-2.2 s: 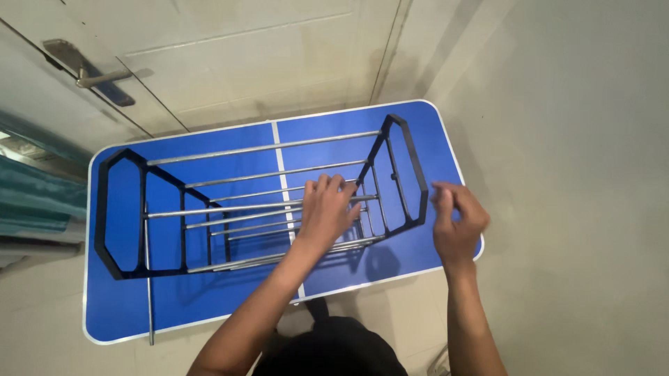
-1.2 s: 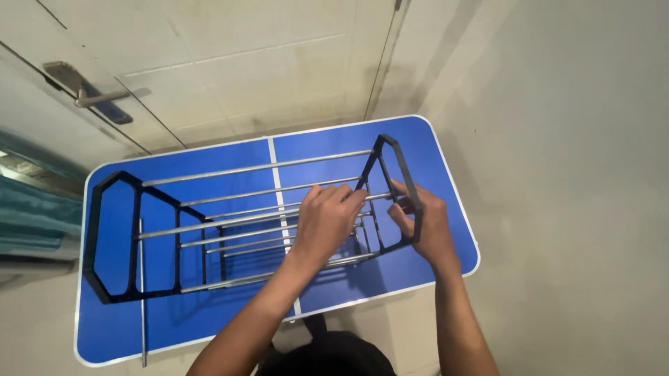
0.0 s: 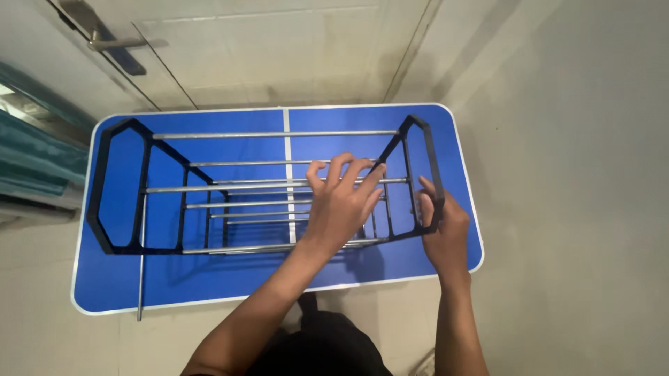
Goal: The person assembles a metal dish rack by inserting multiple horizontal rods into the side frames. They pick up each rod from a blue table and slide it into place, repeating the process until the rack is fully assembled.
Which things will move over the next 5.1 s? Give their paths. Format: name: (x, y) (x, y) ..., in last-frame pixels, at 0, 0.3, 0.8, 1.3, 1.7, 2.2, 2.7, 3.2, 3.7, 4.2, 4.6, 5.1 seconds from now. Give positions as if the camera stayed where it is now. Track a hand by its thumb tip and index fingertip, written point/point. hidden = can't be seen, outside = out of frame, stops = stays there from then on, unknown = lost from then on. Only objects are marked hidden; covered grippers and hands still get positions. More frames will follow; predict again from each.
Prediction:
silver metal rod: (142, 256) (142, 256) (142, 256) (142, 256) (142, 256) (148, 258) (157, 261) (132, 301) (123, 320) (131, 323) (160, 310) (218, 283)
left hand: (379, 195)/(382, 171) (384, 221)/(390, 203) (369, 248)/(373, 231) (262, 287)/(262, 271) (169, 310)/(165, 298) (159, 301)/(146, 293) (159, 308)/(150, 297) (111, 338)/(106, 335) (103, 336)/(108, 321) (117, 334)/(115, 326) (120, 329)/(112, 323) (144, 310)/(133, 302)
right hand: (422, 194)/(422, 179) (426, 224)/(424, 207) (390, 248)/(393, 231) (279, 281)/(276, 263) (182, 306)/(174, 294) (153, 301)/(144, 291) (149, 298)/(136, 288) (130, 301)/(120, 297) (126, 322)/(126, 313) (122, 332)/(120, 326) (144, 324)/(137, 317) (194, 298)/(182, 293)

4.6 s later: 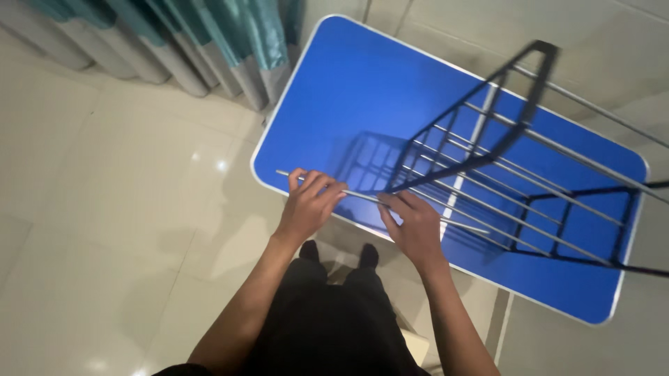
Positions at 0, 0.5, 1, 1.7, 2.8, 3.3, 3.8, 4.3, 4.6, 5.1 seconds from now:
black-framed metal rack: (523, 183) (523, 183) (523, 183) (523, 183) (523, 183) (523, 183) (523, 183) (499, 169) (522, 166) (567, 155)
silver metal rod: (382, 201) (476, 210) (535, 219) (563, 207) (637, 221) (584, 213) (584, 211) (600, 212) (602, 209) (614, 192)
left hand: (345, 196)/(344, 187) (402, 194)/(401, 182) (442, 197)/(440, 185) (452, 175)/(454, 150) (539, 201)/(547, 185) (630, 245)/(643, 225) (631, 252)/(641, 245) (634, 257)/(648, 248) (639, 252)/(651, 247) (644, 233)/(654, 222)
right hand: (380, 205)/(379, 196) (460, 210)/(459, 201) (473, 208)/(472, 194) (494, 182)/(495, 165) (574, 199)/(590, 178) outside outside outside outside outside

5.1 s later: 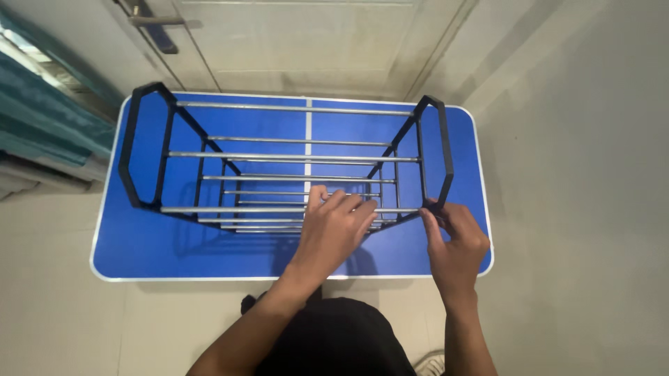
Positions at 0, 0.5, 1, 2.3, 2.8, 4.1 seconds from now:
black-framed metal rack: (297, 172) (297, 172) (297, 172) (259, 167) (264, 163) (272, 179)
silver metal rod: (291, 210) (285, 203) (274, 96) stops
left hand: (373, 217)/(373, 205) (354, 215)/(349, 192) (284, 219)/(276, 197) (266, 200)/(255, 183) (270, 191)/(261, 184) (280, 180)/(268, 173)
right hand: (424, 209)/(432, 198) (407, 212)/(437, 193) (343, 231)/(350, 205) (298, 154)/(292, 145) (309, 153)/(303, 135) (309, 172)/(314, 176)

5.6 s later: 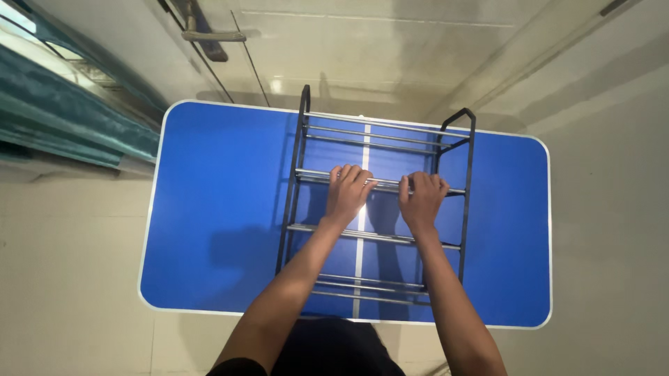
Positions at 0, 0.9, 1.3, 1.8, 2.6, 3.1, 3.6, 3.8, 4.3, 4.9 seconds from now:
black-framed metal rack: (374, 209) (369, 216) (371, 216) (371, 216) (362, 197) (362, 198) (366, 191) (369, 189) (364, 182) (364, 182)
silver metal rod: (370, 310) (370, 310) (370, 310) (365, 282) (355, 282) (343, 287) (343, 287) (341, 288) (349, 281) (364, 268)
left hand: (376, 183)/(370, 179) (346, 197)/(346, 183) (314, 233)/(314, 216) (280, 250)/(274, 232) (282, 257)/(280, 253) (282, 261)/(280, 257) (281, 263)/(280, 257) (283, 262)/(282, 255) (285, 266)/(283, 252) (404, 267)/(406, 253)
right hand: (404, 179)/(409, 183) (376, 202)/(385, 189) (343, 248)/(342, 232) (316, 271)/(313, 262) (285, 265)/(285, 258) (283, 270)/(283, 264) (283, 272)/(291, 268) (283, 272)/(287, 265) (316, 272)/(315, 255) (430, 266)/(425, 254)

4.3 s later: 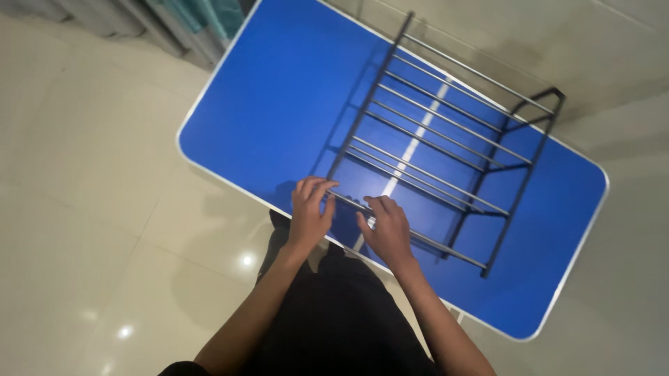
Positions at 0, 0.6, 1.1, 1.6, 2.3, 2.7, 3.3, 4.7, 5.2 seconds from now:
black-framed metal rack: (439, 151) (439, 151) (431, 144) (429, 141) (435, 160) stops
silver metal rod: (406, 230) (411, 225) (405, 227) (410, 230) (384, 215) (350, 198) (256, 178) (245, 131) (247, 133)
left hand: (332, 197)/(336, 184) (442, 244)/(450, 231) (477, 266)/(478, 256) (483, 268)/(487, 257) (464, 239)/(460, 234) (381, 203)/(375, 200) (252, 188)/(248, 183) (235, 168)/(228, 159) (236, 171)/(227, 161)
right hand: (359, 215)/(365, 199) (470, 251)/(471, 239) (499, 253)/(491, 251) (497, 253)/(486, 256) (473, 240)/(473, 237) (445, 202)/(446, 197) (303, 158)/(297, 153) (247, 173)/(244, 156) (241, 173)/(239, 153)

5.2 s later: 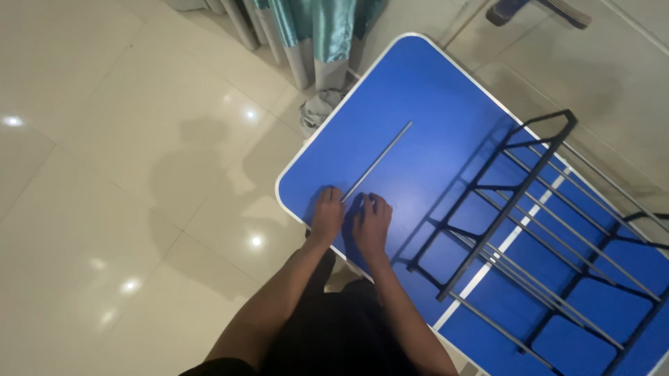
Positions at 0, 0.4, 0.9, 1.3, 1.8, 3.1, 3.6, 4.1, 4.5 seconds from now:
black-framed metal rack: (552, 261) (552, 261) (552, 261) (552, 261) (552, 261) (562, 249) stops
silver metal rod: (369, 171) (368, 173) (379, 172) (381, 162) stops
left hand: (344, 204)/(339, 193) (347, 210)/(342, 196) (370, 222)/(368, 204) (428, 250)/(430, 233) (427, 258)/(442, 242) (432, 258)/(436, 250) (430, 261)/(437, 251) (431, 272)/(434, 264) (499, 306)/(505, 304)
right hand: (359, 214)/(365, 195) (364, 220)/(372, 198) (384, 237)/(395, 213) (473, 274)/(485, 251) (466, 275)/(475, 257) (436, 262)/(438, 258) (433, 267)/(436, 261) (454, 279)/(458, 267) (500, 314)/(512, 304)

